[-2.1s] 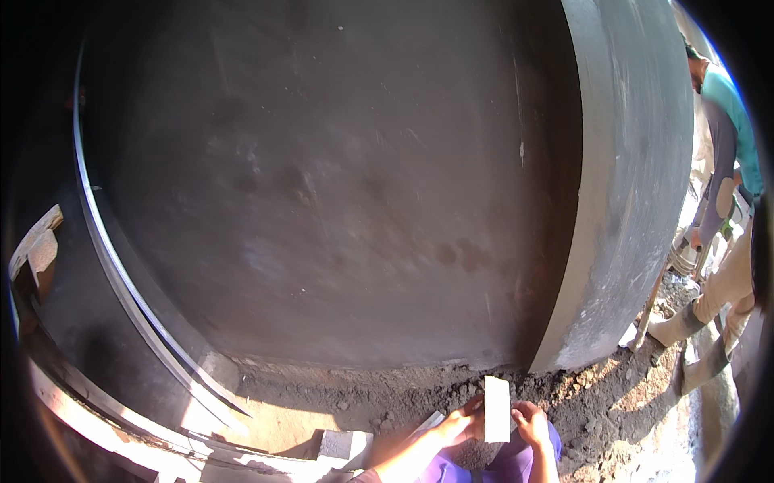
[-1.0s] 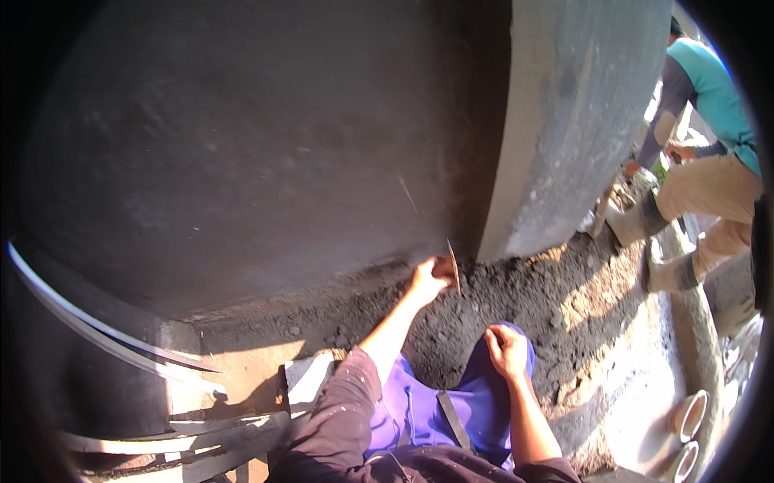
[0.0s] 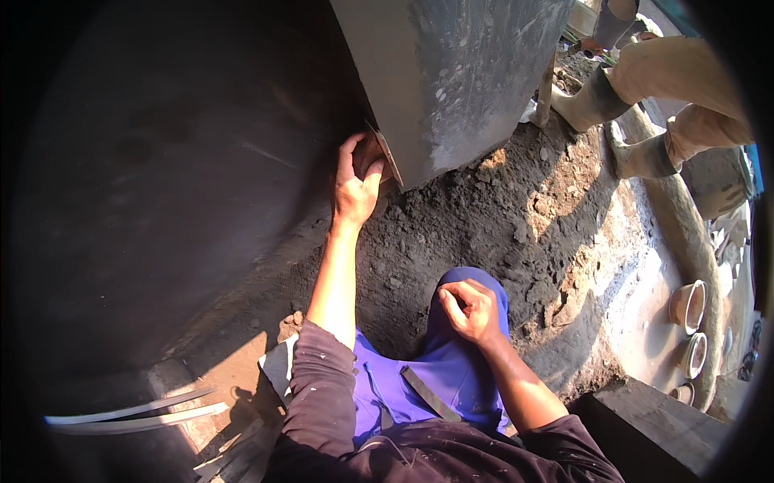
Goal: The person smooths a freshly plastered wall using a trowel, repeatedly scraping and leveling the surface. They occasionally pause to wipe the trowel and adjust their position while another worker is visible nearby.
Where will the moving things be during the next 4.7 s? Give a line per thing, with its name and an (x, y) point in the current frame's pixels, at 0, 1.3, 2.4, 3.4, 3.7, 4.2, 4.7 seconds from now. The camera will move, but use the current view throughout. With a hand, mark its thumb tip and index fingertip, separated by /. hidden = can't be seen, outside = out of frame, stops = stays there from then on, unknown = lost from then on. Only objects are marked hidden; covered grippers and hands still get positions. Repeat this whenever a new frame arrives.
wooden plastering float: (381, 155) (367, 150) (356, 125) (332, 137) outside (399, 227) (409, 195)
left hand: (377, 161)/(363, 134) (368, 154)/(351, 135) (354, 132)/(336, 108) (318, 137)/(299, 103) outside (393, 233)/(387, 211) (212, 193)/(199, 170)
right hand: (444, 294)/(446, 292) (439, 277)/(440, 274) (452, 289)/(453, 287) (459, 273)/(461, 271) (448, 273)/(450, 272) (463, 272)/(464, 271) (418, 212)/(411, 175)

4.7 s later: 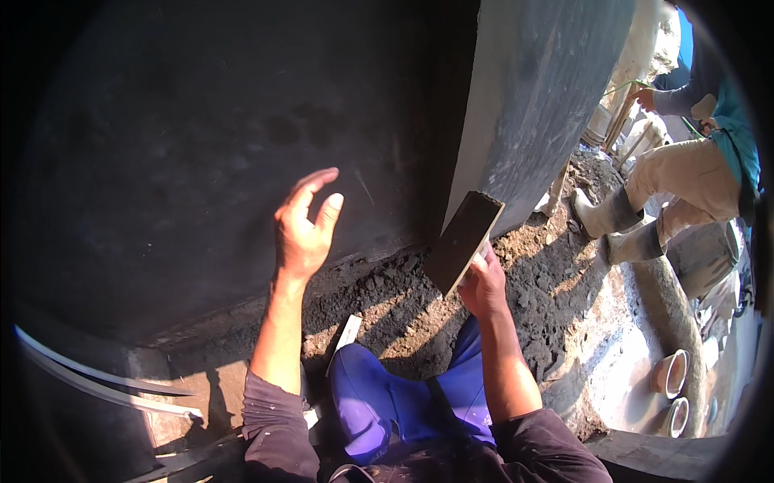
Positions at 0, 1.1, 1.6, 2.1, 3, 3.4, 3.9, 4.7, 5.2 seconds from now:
wooden plastering float: (464, 243) (539, 139) (494, 18) (469, 208) (460, 68) (448, 90) outside outside (432, 257)
left hand: (339, 195)/(332, 175) (197, 113)/(179, 95) (194, 122)/(178, 104) (366, 172)/(353, 128) (455, 66)/(441, 33) (443, 86)/(431, 60) outside outside (425, 256)/(417, 233)
right hand: (472, 253)/(466, 230) (532, 144)/(555, 146) (493, 36)/(530, 22) (487, 208)/(463, 188) (448, 309)/(449, 308) (457, 311)/(460, 313) (462, 311)/(465, 316) (461, 306)/(466, 312) (462, 313)/(465, 317)

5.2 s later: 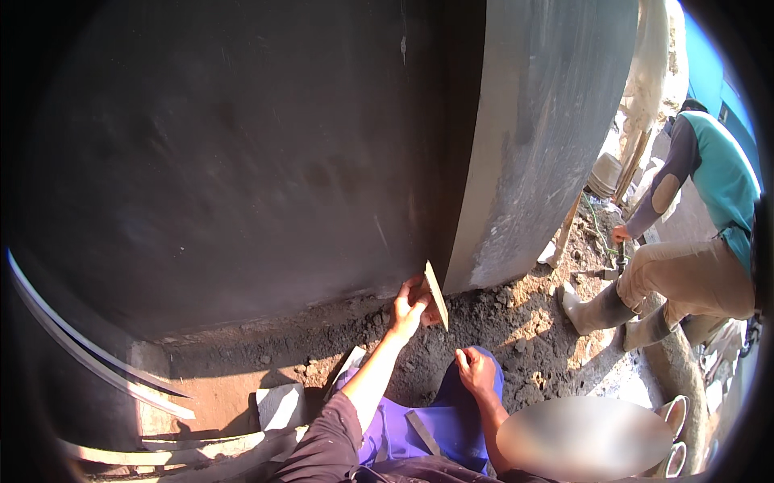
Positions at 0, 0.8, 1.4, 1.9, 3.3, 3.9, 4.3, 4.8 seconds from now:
wooden plastering float: (433, 297) (521, 74) (459, 301) (434, 193) (455, 207) (464, 153) (455, 134) (507, 245)
left hand: (427, 296)/(421, 275) (390, 335)/(391, 320) (409, 315)/(416, 293) (423, 185)/(425, 150) (449, 189)/(448, 168) (456, 142)/(451, 123) (448, 132)/(440, 109) (480, 236)/(486, 201)
right hand: (457, 351)/(460, 356) (540, 79)/(536, 50) (482, 299)/(462, 282) (451, 326)/(450, 321) (454, 359)/(456, 359) (456, 356)/(458, 356) (458, 360)/(460, 359) (527, 297)/(478, 275)

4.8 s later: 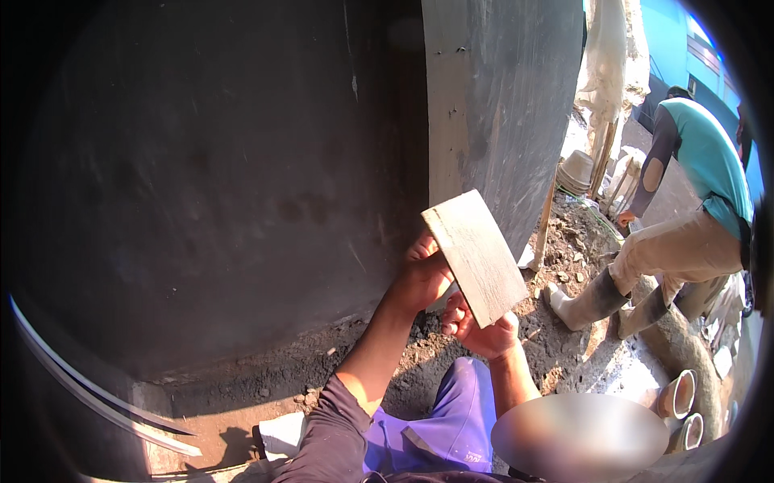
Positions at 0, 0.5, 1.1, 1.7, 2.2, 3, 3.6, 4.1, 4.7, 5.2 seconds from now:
wooden plastering float: (474, 257) (454, 3) (465, 176) (426, 284) (410, 210) (428, 209) (425, 216) (433, 135) (420, 119) (413, 314)
left hand: (446, 253)/(451, 219) (367, 255)/(365, 222) (352, 342)/(355, 330) (405, 290)/(412, 262) (406, 205)/(404, 173) (417, 191)/(418, 178) (416, 203)/(411, 184) (422, 132)/(419, 109) (414, 118)/(406, 93) (414, 314)/(410, 299)
right hand: (501, 303)/(452, 289) (471, 12)/outside (485, 189)/(483, 153) (451, 294)/(419, 292) (437, 378)/(438, 374) (446, 371)/(448, 371) (446, 371)/(449, 369) (451, 375)/(454, 374) (448, 374)/(450, 374) (444, 384)/(447, 386)

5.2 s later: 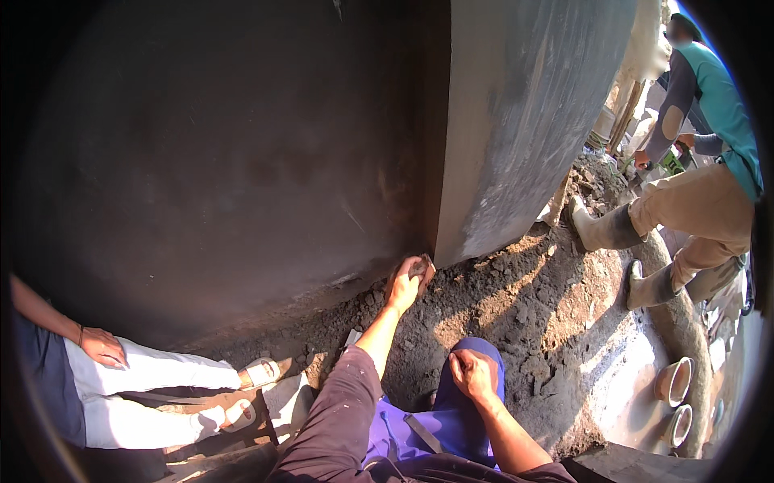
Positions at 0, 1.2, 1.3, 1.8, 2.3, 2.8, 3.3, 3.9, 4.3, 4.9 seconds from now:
wooden plastering float: (423, 273) outside outside hidden hidden hidden hidden hidden hidden hidden
left hand: (424, 273)/(420, 256) outside outside unknown
right hand: (455, 358)/(458, 360) outside outside outside outside unknown

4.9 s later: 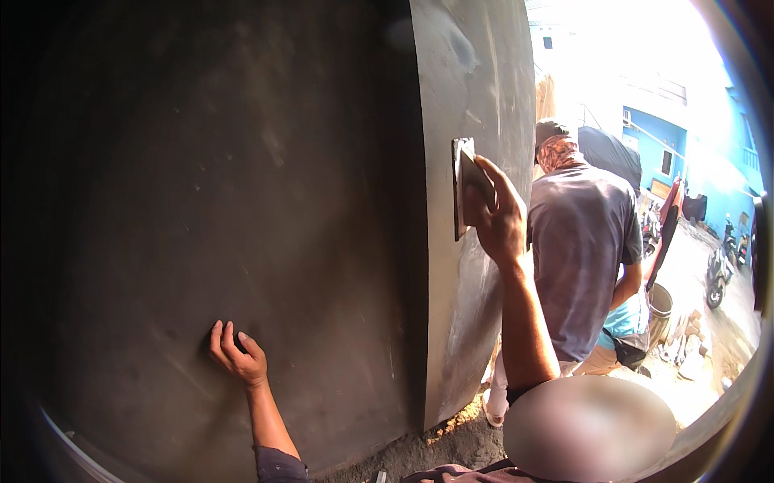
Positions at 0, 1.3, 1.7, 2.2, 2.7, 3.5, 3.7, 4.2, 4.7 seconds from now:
wooden plastering float: (466, 187) (447, 279) (463, 175) (447, 381) (490, 397) (541, 214) (536, 194) (525, 214) (457, 264)
left hand: (236, 334)/(226, 323) (229, 337)/(223, 326) (228, 337)/(224, 326) (230, 336)/(225, 325) (454, 477)/(585, 427) outside outside (341, 477)/(352, 482) (339, 369)/(332, 360)
right hand: (472, 187)/(480, 162) (459, 283)/(448, 263) (470, 176)/(461, 155) (441, 375)/(437, 357) (492, 394)/(494, 379) (546, 212)/(557, 205) (542, 192)/(552, 186) (530, 212)/(538, 203) (469, 271)/(471, 246)

